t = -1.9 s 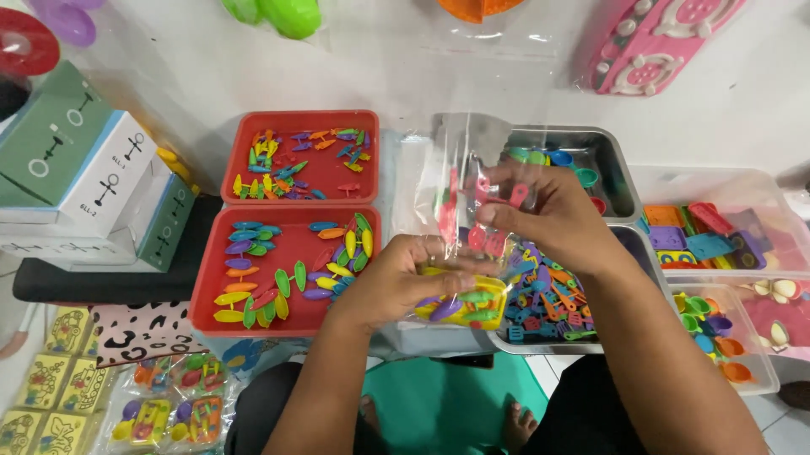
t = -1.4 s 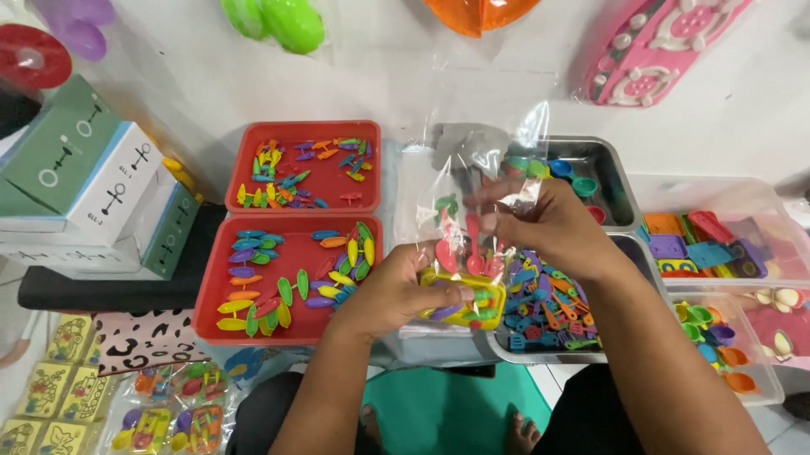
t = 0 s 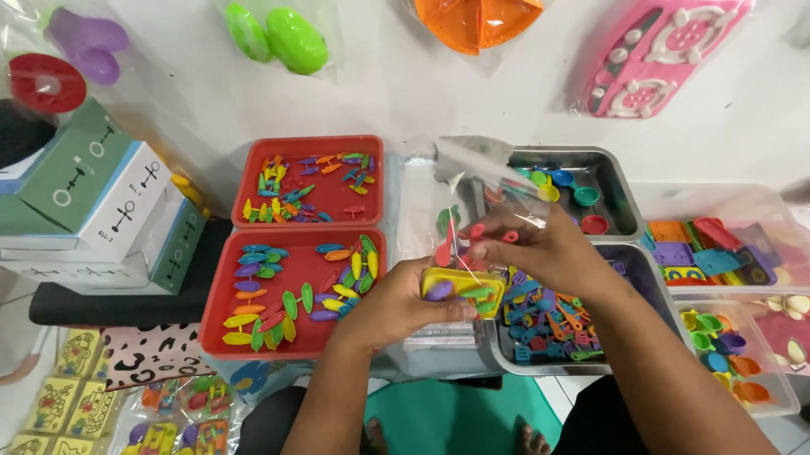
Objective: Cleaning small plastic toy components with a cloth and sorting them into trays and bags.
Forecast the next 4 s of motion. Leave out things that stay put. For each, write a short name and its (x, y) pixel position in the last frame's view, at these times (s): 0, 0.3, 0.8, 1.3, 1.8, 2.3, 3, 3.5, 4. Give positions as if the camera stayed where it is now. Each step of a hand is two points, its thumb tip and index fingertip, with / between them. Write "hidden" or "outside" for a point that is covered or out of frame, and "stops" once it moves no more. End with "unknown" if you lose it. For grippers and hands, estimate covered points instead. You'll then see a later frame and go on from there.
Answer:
clear plastic bag with yellow toy set: (468, 246) (470, 251) (475, 251) (477, 251) (473, 261) (474, 251) (467, 242) (461, 235) (427, 267)
pink toy utensil set: (466, 246) (472, 253) (473, 254) (471, 251) (466, 255) (464, 253) (460, 247) (453, 254) (428, 308)
left hand: (474, 322)/(470, 300) (470, 323)/(468, 300) (465, 324)/(473, 287) (470, 321)/(478, 285) (468, 316)/(472, 280) (467, 313)/(473, 273) (462, 301)/(465, 265) (467, 287)/(446, 210) (403, 219)/(414, 198)
right hand: (477, 260)/(474, 245) (509, 227)/(501, 202) (487, 257)/(481, 226) (488, 233)/(481, 218) (482, 252)/(478, 239) (476, 249)/(475, 235) (492, 240)/(491, 223) (488, 234)/(480, 234) (449, 312)/(430, 270)

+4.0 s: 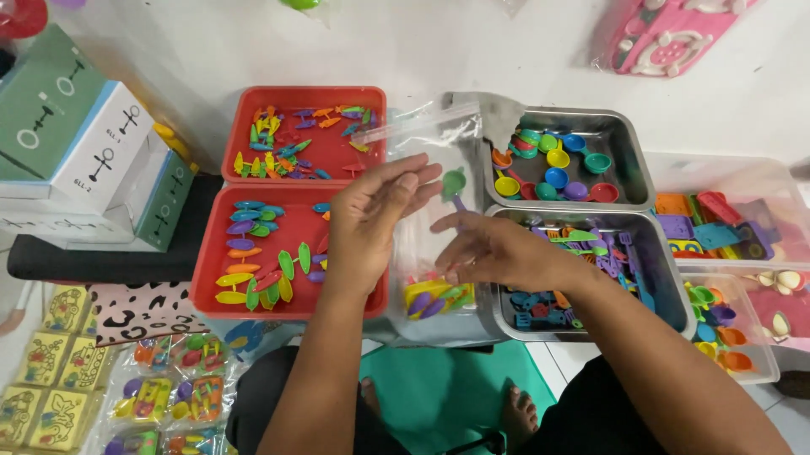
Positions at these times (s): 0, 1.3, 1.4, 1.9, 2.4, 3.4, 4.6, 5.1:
clear plastic bag with yellow toy set: (433, 234) (425, 236) (429, 235) (439, 248) (443, 243) (434, 225) (416, 184) (455, 194)
green toy cup: (452, 185) (520, 118) (491, 147) (463, 183) (463, 185) (426, 224) (397, 194) (421, 215)
purple toy pan: (461, 206) (461, 206) (461, 206) (461, 206) hidden hidden (466, 220) (562, 178)
left hand: (410, 180)/(422, 157) (433, 193)/(437, 180) (444, 201)/(447, 180) (459, 217)/(457, 196) (464, 217)/(460, 190) (421, 186)/(436, 166) (426, 213)/(423, 187) (453, 237)/(446, 206)
right hand: (454, 281)/(434, 237) (542, 118)/(555, 104) (506, 157)/(528, 141) (479, 195)/(487, 173) (478, 190)/(480, 179) (449, 252)/(439, 217) (462, 217)/(475, 199) (459, 210)/(467, 205)

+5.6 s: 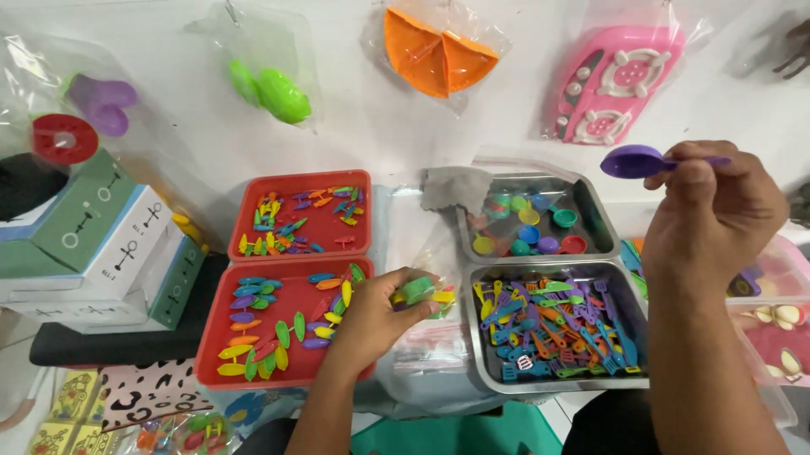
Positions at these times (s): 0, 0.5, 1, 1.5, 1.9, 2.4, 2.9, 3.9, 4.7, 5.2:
clear plastic bag with yellow toy set: (443, 272) (460, 267) (456, 274) (436, 252) (433, 256) (428, 259) (444, 271) (416, 273) (441, 253) (442, 251)
green toy cup: (415, 289) (424, 295) (426, 294) (410, 280) (408, 279) (414, 285) (424, 281) (396, 278) (414, 250) (411, 253)
purple toy pan: (635, 162) (547, 205) (479, 276) (448, 262) (444, 274) (443, 274) (455, 274) (428, 273) (447, 240) (444, 242)
left hand: (435, 311)/(431, 286) (441, 317)/(440, 291) (442, 318)/(444, 292) (438, 301)/(429, 280) (429, 281)/(427, 284) (394, 259)/(410, 247) (408, 271)/(402, 239) (377, 255)/(345, 222) (429, 279)/(422, 253) (439, 284)/(429, 260)
right hand: (693, 168)/(699, 166) (567, 208)/(575, 195) (558, 228)/(568, 187) (460, 274)/(454, 253) (468, 258)/(462, 249) (467, 255)/(459, 246) (476, 244)/(469, 236) (451, 254)/(453, 249) (475, 235)/(459, 226) (461, 262)/(458, 246)

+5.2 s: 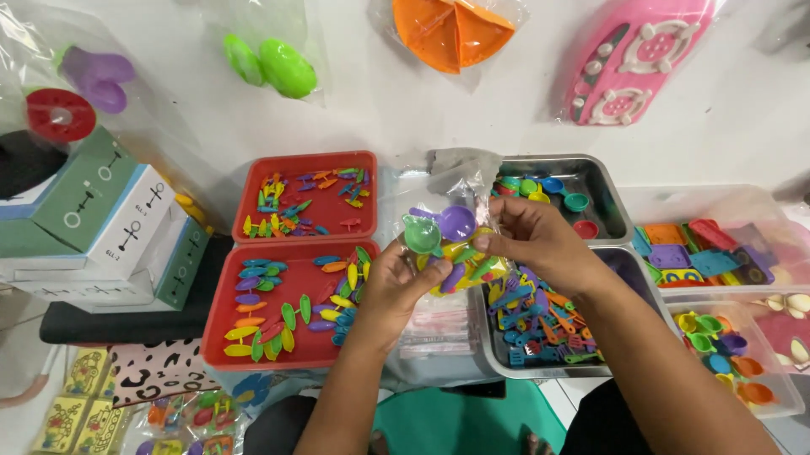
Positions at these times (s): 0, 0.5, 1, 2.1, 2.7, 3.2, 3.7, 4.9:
clear plastic bag with yellow toy set: (453, 234) (447, 245) (420, 256) (428, 246) (443, 235) (457, 236) (384, 250) outside
green toy cup: (421, 235) (427, 232) (404, 243) (415, 240) (427, 231) (438, 233) (366, 252) outside
purple toy pan: (456, 224) (460, 222) (431, 232) (440, 227) (456, 215) (469, 218) (402, 229) outside
left hand: (450, 268)/(440, 242) (412, 267)/(433, 223) (365, 240)/(418, 204) (406, 241)/(426, 226) (464, 251)/(444, 230) (478, 246)/(461, 233) (410, 258)/(391, 246) outside
right hand: (473, 245)/(470, 229) (476, 246)/(463, 220) (411, 305)/(427, 205) (467, 228)/(493, 169) (474, 243)/(472, 226) (486, 245)/(485, 232) (506, 215)/(488, 211) outside

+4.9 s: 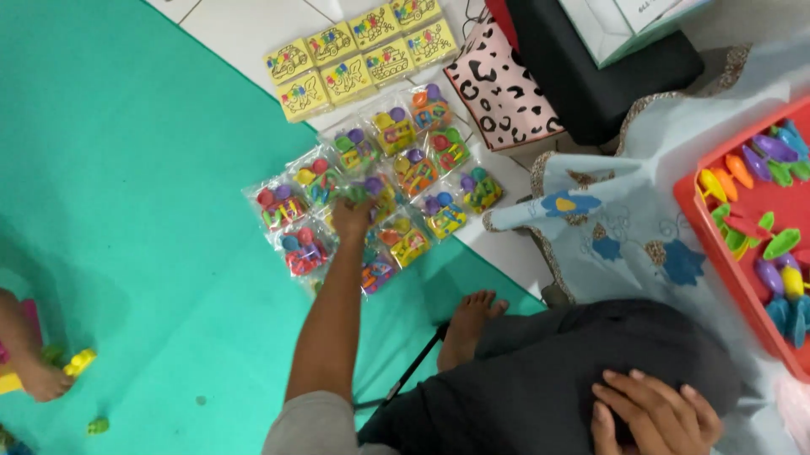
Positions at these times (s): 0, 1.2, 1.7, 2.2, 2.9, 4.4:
clear plastic bag with yellow toy set: (367, 200) (429, 237) hidden hidden hidden hidden
purple toy pan: (373, 186) (434, 233) hidden hidden hidden hidden
left hand: (371, 200)/(356, 201) (436, 240)/(398, 223) (659, 314)/(691, 270) (657, 379)/(681, 353) (625, 390)/(659, 354) outside
right hand: (600, 396)/(602, 393) outside outside outside outside outside

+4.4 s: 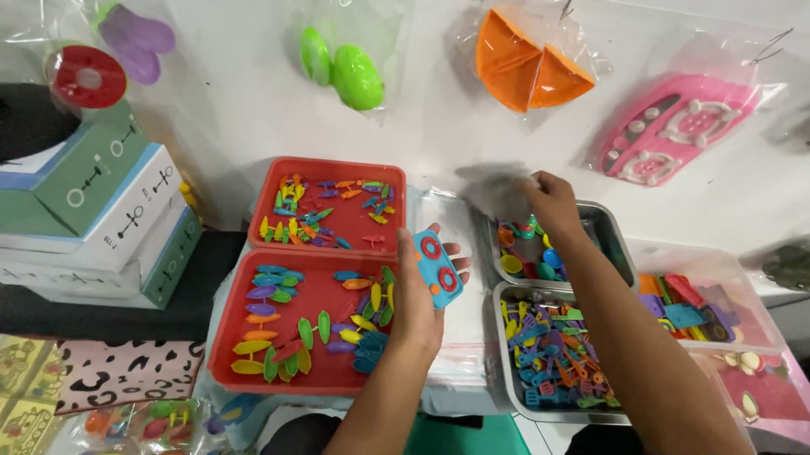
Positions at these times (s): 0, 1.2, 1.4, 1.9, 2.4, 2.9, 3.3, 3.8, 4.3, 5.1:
blue toy stove: (437, 267) (460, 230) (491, 258) (499, 265) (478, 238) (431, 231) (430, 239) (459, 234) (485, 266) hidden
grey cloth: (499, 193) (529, 207) (546, 190) (548, 197) (531, 210) (492, 229) (492, 217) (514, 222) (510, 212) (508, 228)
left hand: (395, 229)/(433, 225) (409, 209)/(441, 185) (455, 207)/(451, 208) (444, 230)/(478, 227) (418, 218)/(450, 186) (381, 221)/(421, 182) (365, 220)/(418, 182) (400, 222)/(460, 196) (429, 230)/(465, 212) (445, 197)/(470, 212)
right hand: (519, 184)/(522, 192) (479, 271)/(459, 257) (488, 253)/(472, 231) (499, 246)/(482, 230) (480, 272)/(473, 253) (468, 308)/(448, 278) (471, 287)/(462, 256) (477, 295)/(455, 258) (487, 271)/(471, 223) (469, 287)/(463, 223)

